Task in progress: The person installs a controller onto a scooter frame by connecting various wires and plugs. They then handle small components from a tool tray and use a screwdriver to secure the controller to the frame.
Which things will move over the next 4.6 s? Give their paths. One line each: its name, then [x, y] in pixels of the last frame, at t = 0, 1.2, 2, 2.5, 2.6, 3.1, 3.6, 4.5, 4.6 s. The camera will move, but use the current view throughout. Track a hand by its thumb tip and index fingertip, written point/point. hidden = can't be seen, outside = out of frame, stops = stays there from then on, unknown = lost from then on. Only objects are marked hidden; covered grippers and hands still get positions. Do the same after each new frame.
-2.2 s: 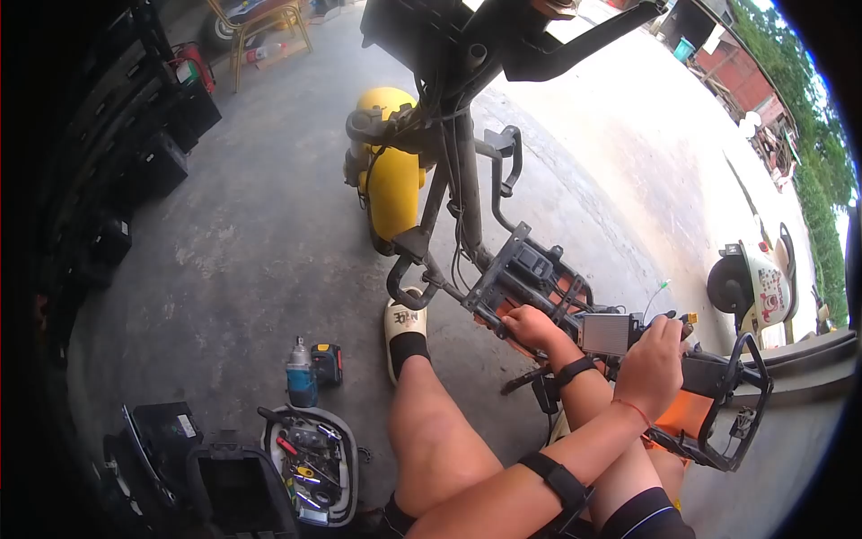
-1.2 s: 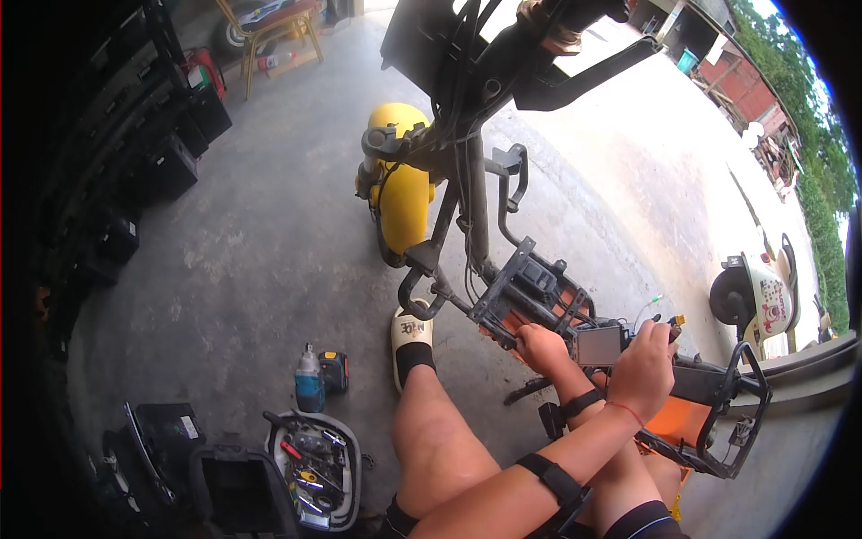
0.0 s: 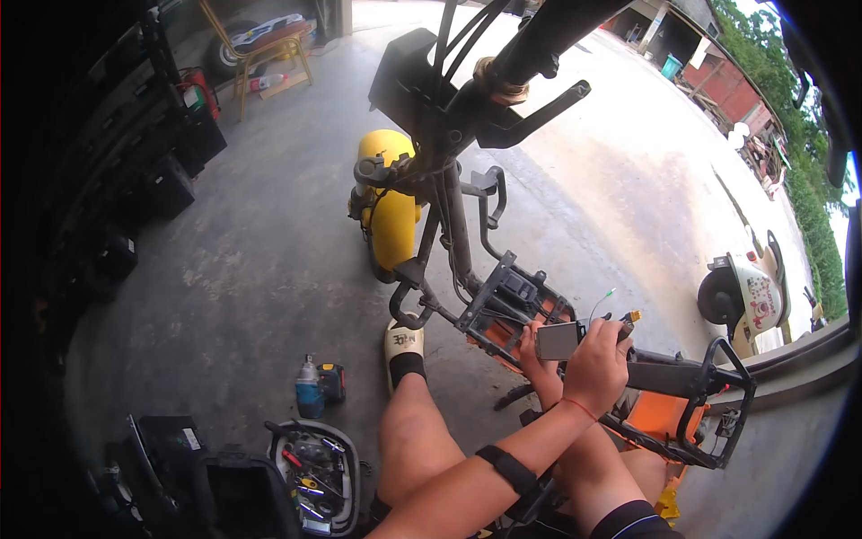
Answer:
silver controller box with wires: [558, 341] [528, 331] [556, 358] [569, 356] [572, 356] [585, 354] [592, 362] [600, 365] [599, 366]
left hand: [626, 340]/[621, 329] [579, 357]/[577, 337] [617, 358]/[611, 353] [593, 333]/[592, 324] [593, 326]/[592, 321] [591, 299]/[582, 299] [621, 304]/[615, 302] [608, 366]/[593, 343] [607, 366]/[594, 343]
right hand: [529, 334]/[532, 332] [524, 265]/[519, 261] [616, 270]/[607, 288] [618, 402]/[614, 394] [618, 402]/[613, 393] [588, 375]/[588, 357] [588, 341]/[583, 336] [633, 338]/[606, 338] [632, 337]/[604, 337]

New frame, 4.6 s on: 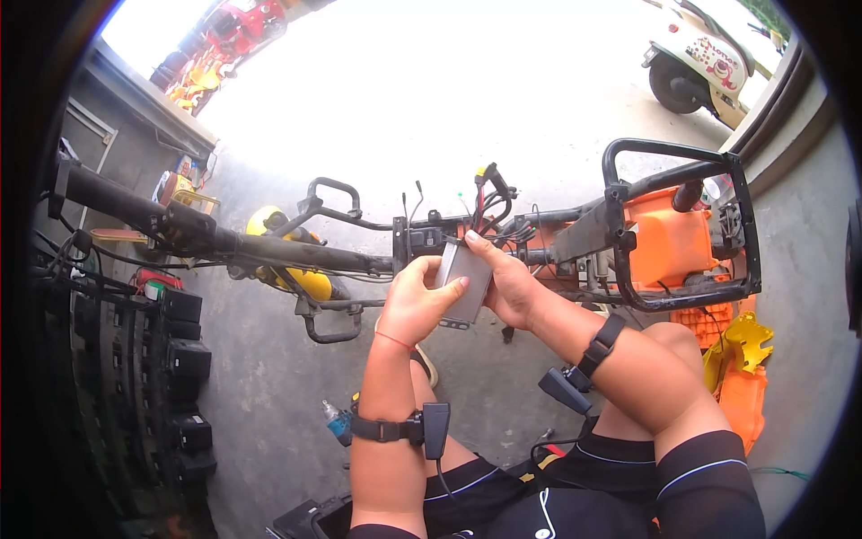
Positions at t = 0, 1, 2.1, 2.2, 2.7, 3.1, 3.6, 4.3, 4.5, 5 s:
silver controller box with wires: [463, 283] [403, 270] [397, 299] [398, 298] [419, 298] [425, 303] [426, 295] [423, 282] [426, 282] [435, 282]
left hand: [466, 281]/[449, 263] [382, 269]/[390, 250] [402, 312]/[386, 295] [403, 313]/[387, 296] [418, 311]/[409, 300] [425, 315]/[414, 305] [420, 310]/[420, 289] [414, 297]/[419, 276] [417, 296]/[421, 274] [425, 296]/[432, 274]
right hand: [472, 235]/[458, 250] [436, 253]/[432, 295] [491, 383]/[484, 376] [491, 382]/[485, 375] [500, 377]/[495, 368] [508, 374]/[502, 366] [501, 369]/[495, 363] [502, 359]/[496, 351] stops

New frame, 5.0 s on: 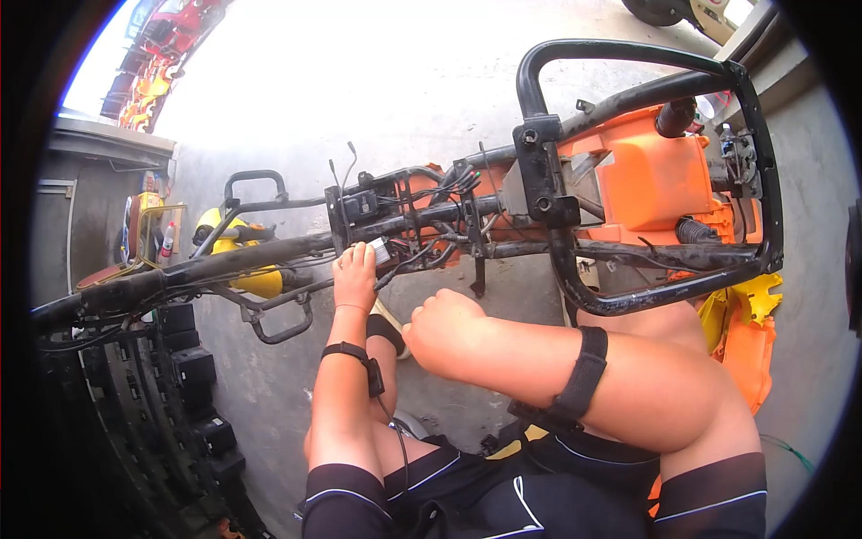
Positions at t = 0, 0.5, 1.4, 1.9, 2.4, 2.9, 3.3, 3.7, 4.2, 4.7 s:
left hand: [368, 271]/[369, 247] [384, 250]/[380, 237] [375, 277]/[378, 255] [374, 267]/[370, 255] [378, 279]/[370, 238] [378, 272]/[379, 233] [381, 271]/[377, 230] [373, 273]/[372, 237] stops
right hand: [432, 349]/[430, 338] [436, 346]/[436, 337] [442, 350]/[439, 340] [442, 345]/[438, 337] [447, 346]/[443, 338] [446, 348]/[443, 338] [447, 348]/[444, 337] [443, 351]/[441, 340] [455, 350]/[449, 339] [444, 346]/[436, 338]

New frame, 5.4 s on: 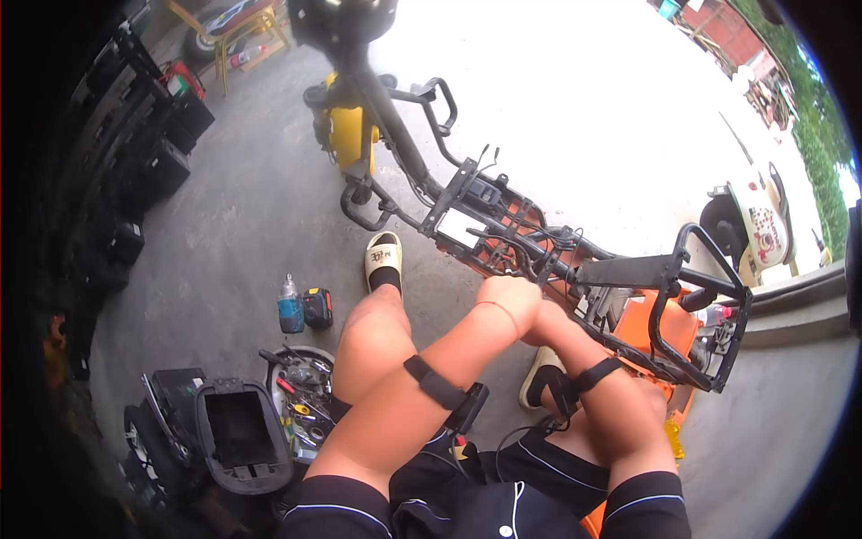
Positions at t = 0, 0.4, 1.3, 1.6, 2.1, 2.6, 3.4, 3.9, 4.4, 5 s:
left hand: [524, 307]/[516, 304] [559, 300]/[558, 300] [576, 311]/[574, 303] [579, 306]/[577, 294] [575, 303]/[572, 295] [582, 304]/[581, 299] [586, 309]/[585, 296] [576, 308]/[577, 302] [555, 294]/[556, 288] [565, 317]/[567, 308]
right hand: [519, 322]/[515, 324] [511, 335]/[508, 333] [458, 241]/[460, 215] [464, 246]/[459, 217] [462, 245]/[456, 218] [463, 244]/[455, 216] [466, 247]/[460, 222] [466, 247]/[459, 220] [467, 248]/[460, 223] [510, 295]/[508, 290]

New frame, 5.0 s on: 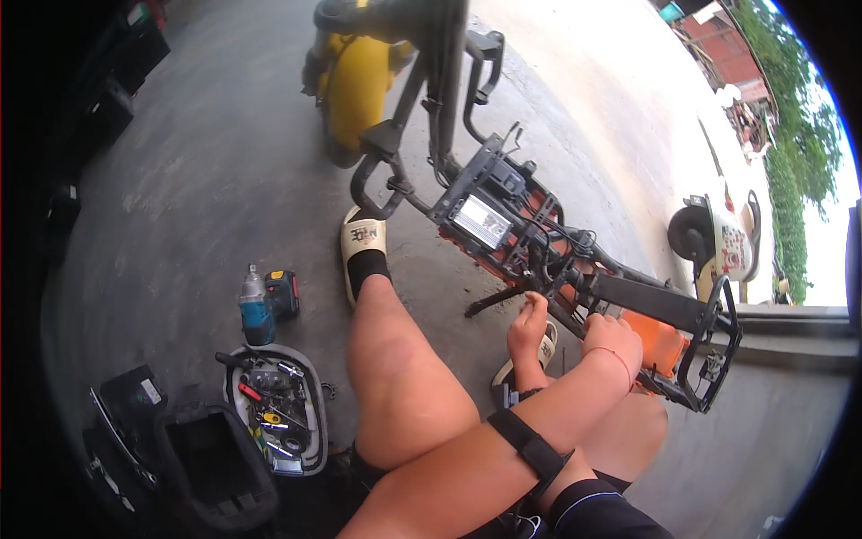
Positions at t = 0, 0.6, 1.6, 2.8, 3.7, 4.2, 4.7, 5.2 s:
left hand: [617, 357]/[616, 345] [616, 349]/[614, 336] [617, 336]/[614, 323] [620, 329]/[616, 318] [627, 323]/[621, 314] [641, 312]/[637, 303] [624, 338]/[622, 328] [618, 335]/[614, 322]
right hand: [527, 303]/[525, 298] [522, 272]/[523, 250] [516, 275]/[519, 284] [513, 280]/[528, 269] [526, 283]/[531, 265] [526, 271]/[542, 268] [529, 255]/[529, 251] [523, 260]/[520, 261]

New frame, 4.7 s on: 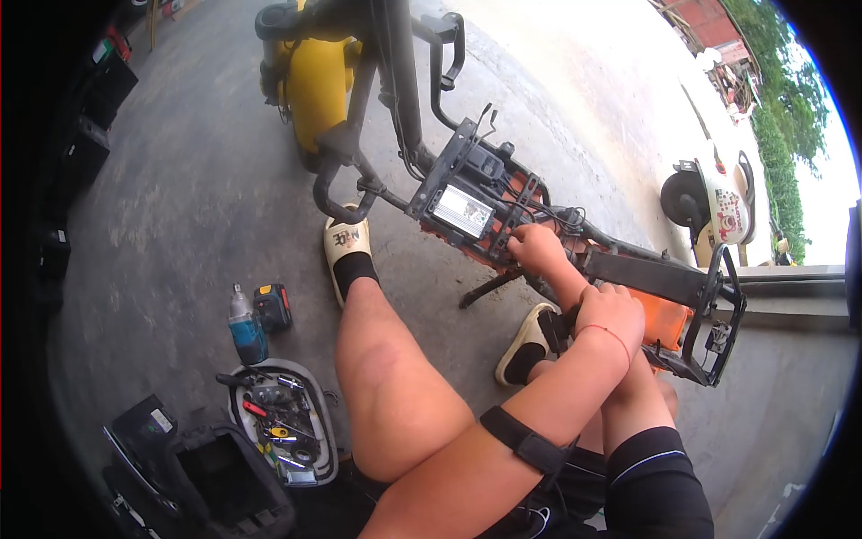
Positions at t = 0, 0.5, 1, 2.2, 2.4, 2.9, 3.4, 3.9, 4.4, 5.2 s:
left hand: [621, 320]/[618, 310] [615, 318]/[610, 304] [616, 303]/[610, 289] [614, 312]/[610, 299] [612, 320]/[609, 306] [614, 315]/[606, 304] [612, 307]/[604, 293] stops
right hand: [515, 241]/[515, 236] [510, 246]/[507, 247] [506, 250]/[504, 252] [501, 245]/[501, 245] [499, 245]/[499, 245] [497, 243]/[498, 247] [499, 240]/[498, 246] [499, 240]/[493, 245] [501, 242]/[498, 247] [501, 241]/[500, 246]

